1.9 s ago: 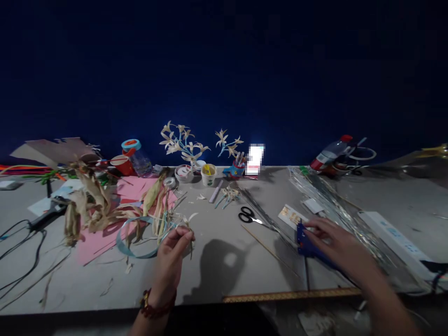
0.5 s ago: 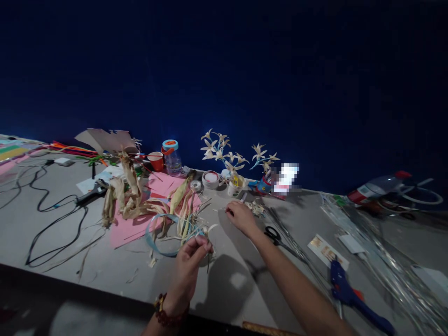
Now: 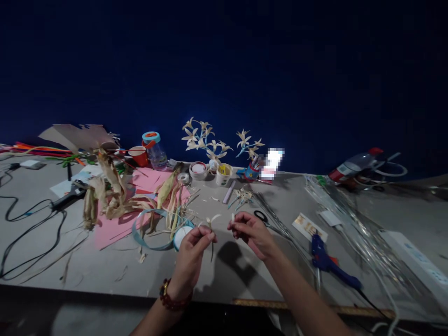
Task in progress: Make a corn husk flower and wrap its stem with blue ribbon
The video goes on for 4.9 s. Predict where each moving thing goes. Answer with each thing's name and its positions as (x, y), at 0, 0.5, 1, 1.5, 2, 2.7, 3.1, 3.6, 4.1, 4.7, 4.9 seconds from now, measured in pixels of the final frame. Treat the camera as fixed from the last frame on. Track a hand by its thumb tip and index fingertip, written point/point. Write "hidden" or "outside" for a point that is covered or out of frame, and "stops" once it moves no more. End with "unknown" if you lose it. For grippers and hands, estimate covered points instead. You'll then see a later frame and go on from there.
corn husk flower on a thin stem: (211, 224) (237, 236) (241, 239) (243, 238) (248, 245) (249, 246) (248, 244) (251, 246) (252, 246) (254, 248) (254, 249)
small corn husk petal: (232, 219) (246, 236) (251, 239) (257, 242) (254, 237) (253, 236) (255, 234) hidden hidden hidden hidden
left hand: (213, 233)/(209, 236) (241, 247)/(234, 246) (244, 249)/(238, 252) (247, 250)/(242, 254) (253, 255)/(249, 258) (254, 256)/(250, 259) (250, 254)/(247, 258) (249, 254)/(247, 262) (250, 253)/(247, 262) (253, 255)/(250, 264) (252, 255)/(251, 266)
right hand: (232, 223)/(235, 226) (248, 244)/(251, 249) (254, 249)/(249, 248) (259, 245)/(262, 246) (252, 241)/(254, 242) (252, 237)/(254, 242) (260, 247)/(263, 250) (258, 252)/(261, 255) stops

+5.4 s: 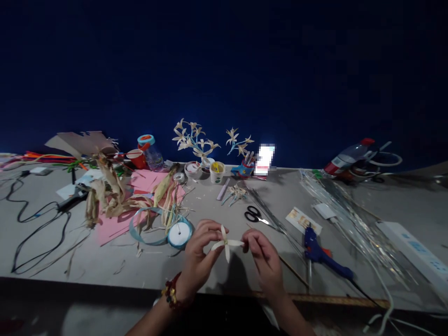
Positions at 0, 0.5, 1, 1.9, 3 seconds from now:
corn husk flower on a thin stem: (226, 243) (218, 236) (220, 230) (179, 217) (154, 217)
left hand: (223, 241)/(228, 243) (220, 241)/(223, 244) (223, 239)/(226, 237) (181, 222)/(183, 222) (157, 221)/(156, 222)
right hand: (250, 237)/(244, 245) (227, 251)/(224, 248) (230, 243)/(230, 250) (281, 229)/(280, 244) (230, 230)/(226, 229)

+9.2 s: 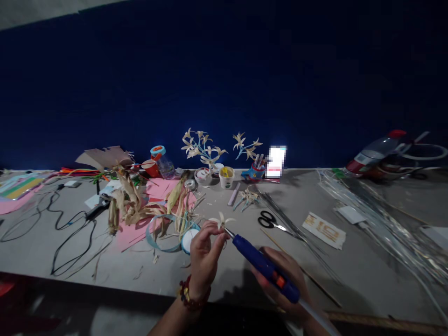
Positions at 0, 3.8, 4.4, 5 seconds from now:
corn husk flower on a thin stem: (222, 223) (172, 229) (170, 232) (172, 229)
blue hot glue gun: (265, 266) (340, 265) stops
left hand: (223, 234)/(223, 235) (173, 236)/(176, 237) (172, 239)/(176, 240) (175, 236)/(179, 238)

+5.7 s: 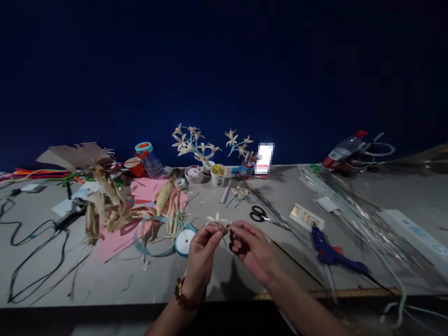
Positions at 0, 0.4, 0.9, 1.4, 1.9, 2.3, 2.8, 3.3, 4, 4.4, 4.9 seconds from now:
corn husk flower on a thin stem: (218, 222) (235, 227) (245, 231) (247, 233) (246, 233) (247, 235) (247, 235) (248, 238) (253, 239) (253, 241) (251, 244)
small corn husk petal: (230, 227) (247, 237) (257, 245) (260, 237) (253, 233) (253, 233) (253, 232) hidden hidden hidden hidden
left hand: (221, 232)/(219, 234) (240, 239)/(236, 241) (249, 241)/(246, 243) (250, 242)/(247, 246) (250, 244)/(245, 249) (250, 246)/(246, 250) (250, 246)/(246, 252) (247, 245)/(246, 252) (250, 245)/(251, 253) (251, 246)/(253, 253) (245, 246)/(249, 254)
right hand: (232, 228)/(233, 229) (249, 241)/(247, 237) (256, 246)/(256, 244) (264, 237)/(265, 238) (257, 234)/(257, 235) (256, 235)/(256, 236) (255, 234)/(256, 232) (257, 243)/(260, 235) (259, 244)/(258, 241) (259, 245)/(259, 242) (260, 249)/(259, 246)

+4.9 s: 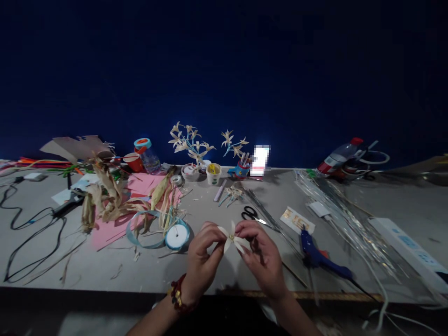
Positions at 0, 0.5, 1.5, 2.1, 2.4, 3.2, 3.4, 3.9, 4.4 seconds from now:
corn husk flower on a thin stem: (232, 239) (232, 241) (229, 230) stops
right hand: (241, 244)/(240, 241) (238, 242)/(238, 238) (236, 234)/(239, 238) stops

